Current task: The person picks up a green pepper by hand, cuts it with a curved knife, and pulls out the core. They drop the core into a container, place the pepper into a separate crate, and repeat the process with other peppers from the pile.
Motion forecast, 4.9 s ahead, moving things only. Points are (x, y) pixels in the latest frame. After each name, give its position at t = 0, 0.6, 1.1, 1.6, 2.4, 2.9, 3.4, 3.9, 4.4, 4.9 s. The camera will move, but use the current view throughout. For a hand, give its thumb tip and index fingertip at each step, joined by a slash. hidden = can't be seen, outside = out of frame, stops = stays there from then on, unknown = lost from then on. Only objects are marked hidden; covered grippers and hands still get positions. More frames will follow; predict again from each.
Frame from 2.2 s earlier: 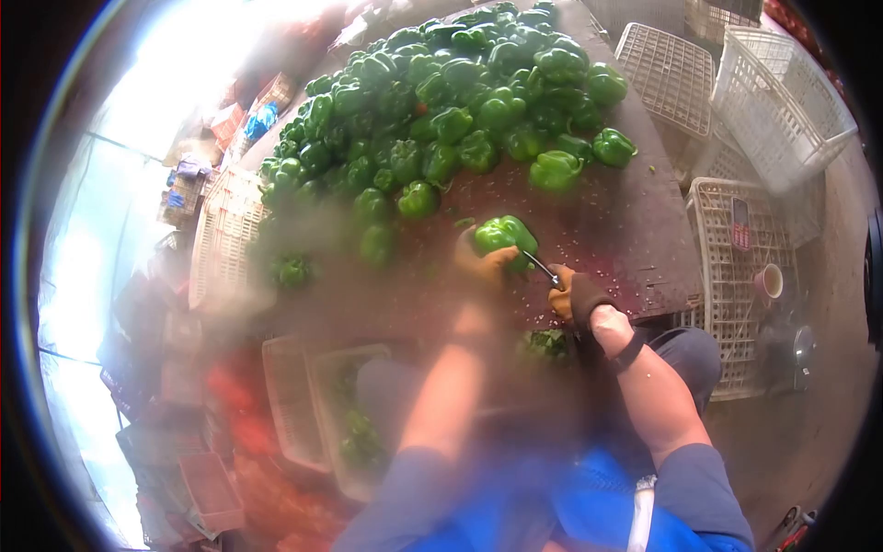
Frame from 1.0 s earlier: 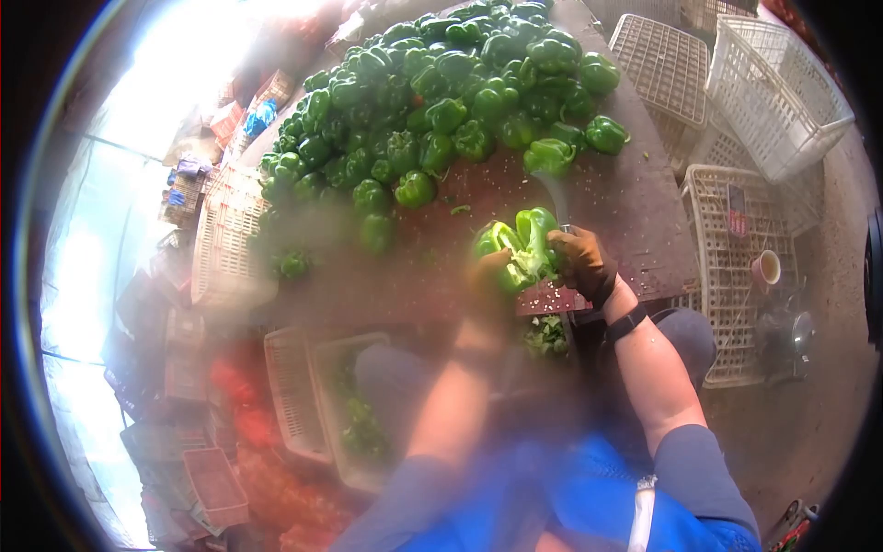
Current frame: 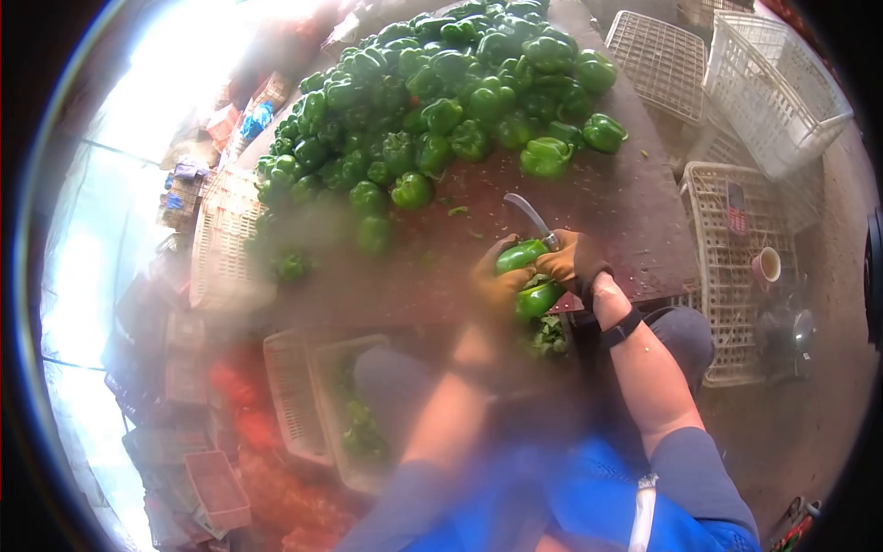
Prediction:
curved knife: (539, 224) (550, 211) (564, 194) (514, 221) (494, 249) (493, 253) (505, 288) (577, 191) (614, 169) (623, 170)
green bell pepper: (530, 276) (516, 280) (518, 286) (302, 366) hidden hidden hidden hidden hidden hidden
pepper core: hidden hidden (534, 231) (510, 267) (507, 282) (497, 294) hidden hidden hidden hidden
green bell pepper with stem: (603, 132) (603, 132) (603, 132) (603, 132) (603, 132) (603, 132) (603, 132) (603, 132) (603, 132) (608, 154)
left hand: (526, 270)/(518, 239) (511, 271)/(513, 249) (508, 275)/(518, 262) (283, 363)/(287, 349) (506, 293)/(505, 285) (459, 314)/(464, 306) (329, 327)/(317, 315) (536, 99)/(520, 49) (557, 73)/(555, 43) (547, 124)/(549, 89)
right hand: (535, 263)/(538, 246) (530, 260)/(530, 243) (528, 228)/(535, 209) (502, 273)/(504, 245) (496, 307)/(494, 256) (497, 311)/(490, 277) (506, 311)/(506, 299) (566, 218)/(565, 201) (605, 194)/(604, 176) (611, 197)/(607, 184)

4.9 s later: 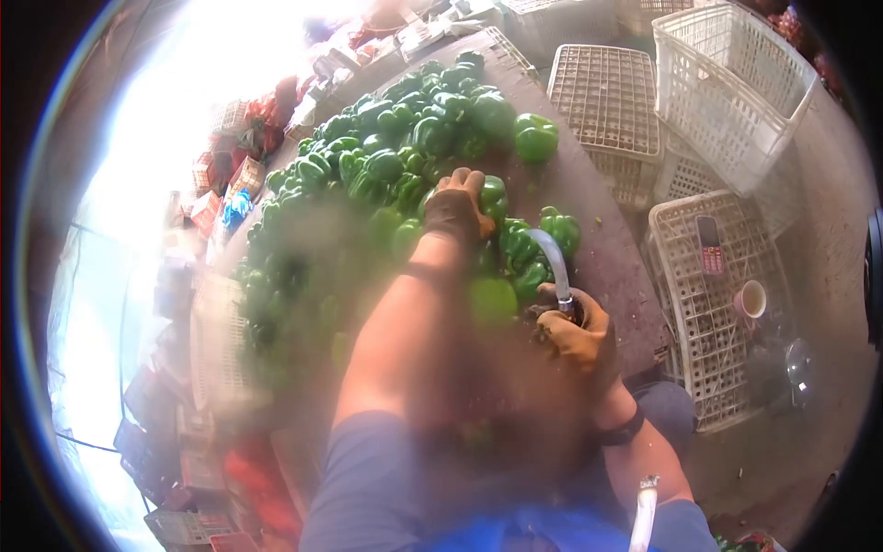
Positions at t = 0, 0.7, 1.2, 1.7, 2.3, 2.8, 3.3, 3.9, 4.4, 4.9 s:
curved knife: (560, 276) (475, 344) (466, 378) (482, 381) (484, 361) (507, 346) (494, 350) (480, 354) (459, 404) (468, 426)
green bell pepper: hidden (448, 373) (447, 383) (448, 370) (461, 388) (462, 387) (477, 380) (448, 387) (322, 439) hidden
left hand: (485, 222)/(483, 180) (449, 383)/(424, 349) (461, 399)/(427, 373) (450, 377)/(425, 359) (461, 395)/(444, 378) (446, 404)/(445, 381) (497, 409)/(442, 391) (432, 419)/(412, 386) (315, 461)/(308, 435) (287, 442)/(293, 434)
right hand: (547, 314)/(546, 294) (482, 374)/(483, 357) (479, 400)/(480, 360) (493, 402)/(494, 360) (465, 404)/(476, 378) (486, 370)/(490, 364) (477, 371)/(478, 354) (472, 412)/(467, 371) (472, 441)/(459, 407) (473, 453)/(479, 433)

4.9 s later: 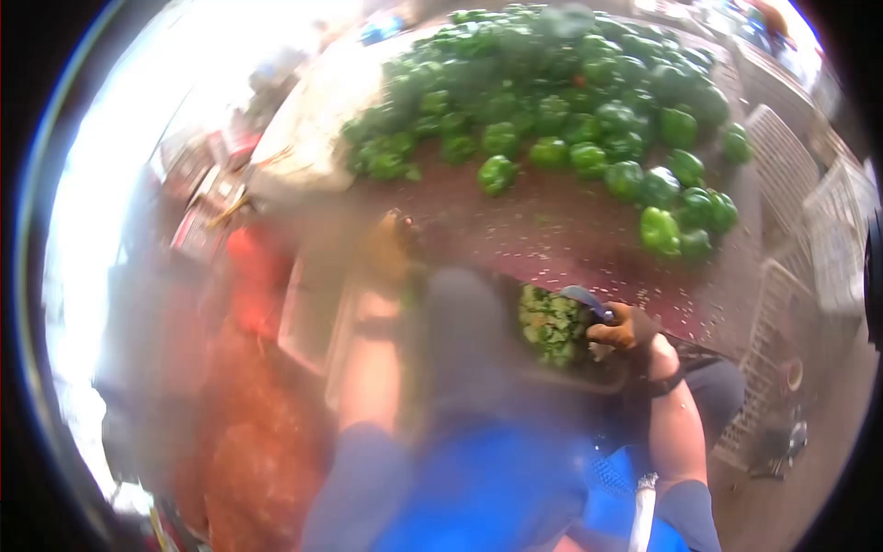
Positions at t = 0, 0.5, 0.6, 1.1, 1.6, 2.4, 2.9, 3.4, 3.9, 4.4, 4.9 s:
curved knife: (595, 305) (699, 263) (705, 262) (665, 267) (671, 266) (677, 258) (670, 261) (644, 260) (604, 299) (620, 275) (636, 256)
light green bell pepper: (660, 230) (660, 233) (657, 232) (648, 256) (638, 249) (646, 258) (634, 260) (600, 258) (386, 297) hidden hidden
green bell pepper: (497, 174) (497, 174) (497, 174) (497, 174) (497, 174) (497, 174) (497, 174) (497, 174) (497, 174) (497, 171) (586, 246)
left hand: (385, 218)/(399, 214) (668, 220)/(636, 206) (673, 232)/(639, 210) (657, 274)/(642, 231) (641, 253)/(632, 225) (653, 278)/(638, 233) (638, 274)/(633, 230) (611, 266)/(594, 230) (360, 280)/(348, 262) (502, 179)/(476, 155) (566, 249)/(589, 235)
right hand: (589, 332)/(592, 320) (687, 274)/(683, 269) (696, 274)/(689, 270) (657, 279)/(661, 278) (650, 279)/(660, 272) (652, 272)/(648, 271) (648, 277)/(639, 265) (618, 284)/(624, 275) (599, 318)/(600, 318) (613, 293)/(615, 291) (629, 269)/(626, 272)

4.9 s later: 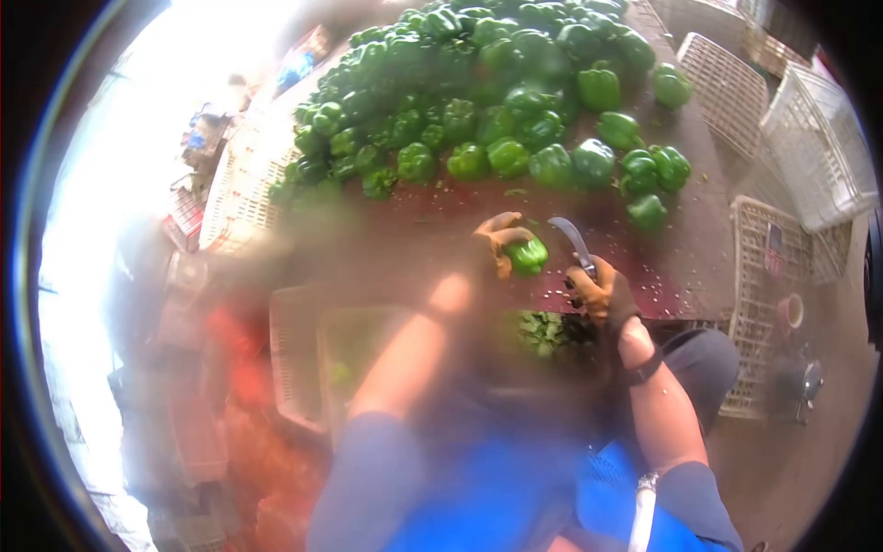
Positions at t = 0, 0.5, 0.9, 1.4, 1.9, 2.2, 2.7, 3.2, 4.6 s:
curved knife: (581, 251) (576, 250) (576, 255) (580, 281) (612, 253) (625, 252) (626, 248) (623, 246) (566, 312)
green bell pepper: (526, 254) (546, 262) (559, 268) (539, 252) (578, 272) (581, 280) (578, 287) (585, 287) (541, 309)
left hand: (506, 262)/(526, 240) (547, 256)/(518, 233) (557, 279)/(542, 260) (533, 263)/(512, 253) (581, 284)/(564, 247) (588, 298)/(582, 259) (576, 301)/(574, 262) (593, 315)/(573, 269) (537, 305)/(532, 285)
right hand: (575, 269)/(575, 270) (569, 272)/(571, 270) (576, 279)/(580, 261) (582, 306)/(584, 293) (585, 291)/(585, 267) (595, 287)/(592, 265) (604, 280)/(593, 271) (588, 274)/(589, 261) (575, 326)/(572, 305)

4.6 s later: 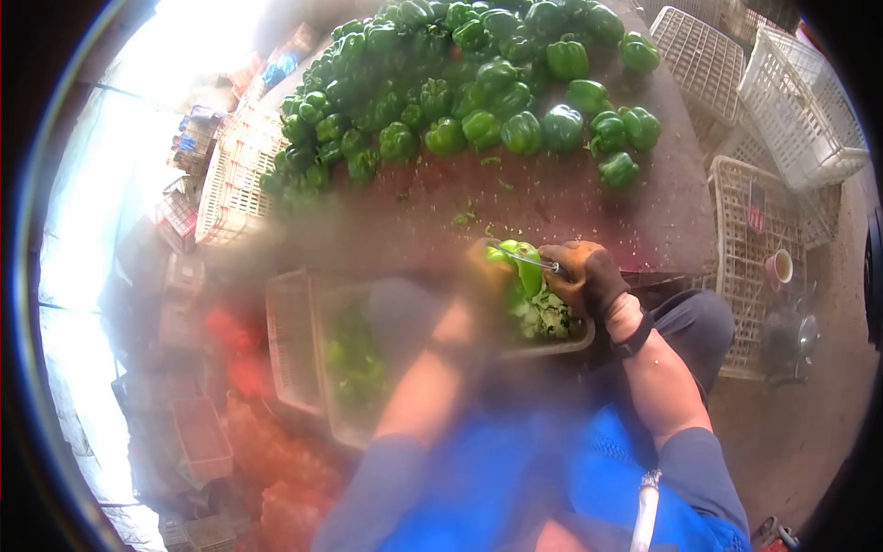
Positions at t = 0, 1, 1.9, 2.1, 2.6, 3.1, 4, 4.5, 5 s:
curved knife: (539, 262) (543, 285) (547, 279) (558, 265) (551, 288) (553, 263) (555, 216) (559, 235) (576, 225)
green bell pepper: (517, 265) (529, 289) (328, 315) hidden hidden hidden hidden hidden hidden
green bell pepper: (521, 132) (521, 132) (521, 132) (521, 132) (521, 132) (528, 156) (541, 216) (537, 206) (570, 227)
left hand: (513, 262)/(508, 243) (537, 293)/(530, 274) (331, 319)/(324, 306) (336, 342)/(319, 335) (462, 195)/(452, 175) (529, 151)/(529, 114) (549, 233)/(538, 202) (541, 213)/(527, 196) (572, 236)/(570, 214)
right hand: (549, 275)/(545, 255) (567, 295)/(558, 288) (561, 299)/(557, 290) (560, 280)/(560, 267) (560, 306)/(549, 286) (580, 253)/(578, 212) (561, 233)/(559, 210) (560, 250)/(562, 225) (562, 247)/(562, 223)

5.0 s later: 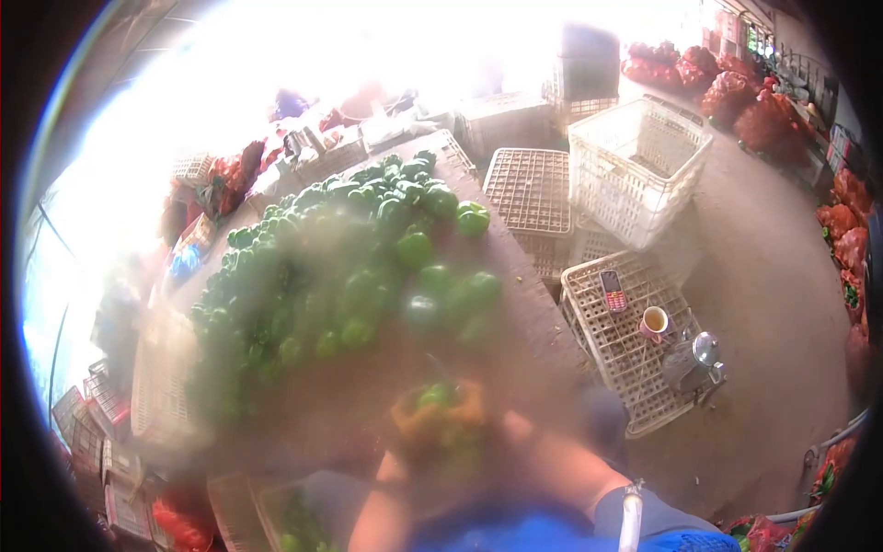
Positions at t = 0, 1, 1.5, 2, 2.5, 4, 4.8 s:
curved knife: (448, 393) (467, 363) (466, 355) (455, 361) (441, 377) (451, 381) (435, 408)
green bell pepper: (437, 400) (443, 403) (431, 402) (435, 406) (428, 411) (446, 413) (271, 480)
left hand: (439, 407)/(436, 390) (423, 413)/(427, 394) (416, 421)/(423, 389) (406, 430)/(420, 401) (419, 415)/(416, 393) (439, 416)/(438, 406) (267, 478)/(263, 464)
right hand: (438, 416)/(435, 397) (449, 402)/(444, 390) (459, 395)/(445, 383) (459, 409)/(450, 389) (433, 409)/(432, 401) (454, 400)/(463, 397) (440, 434)/(435, 424)

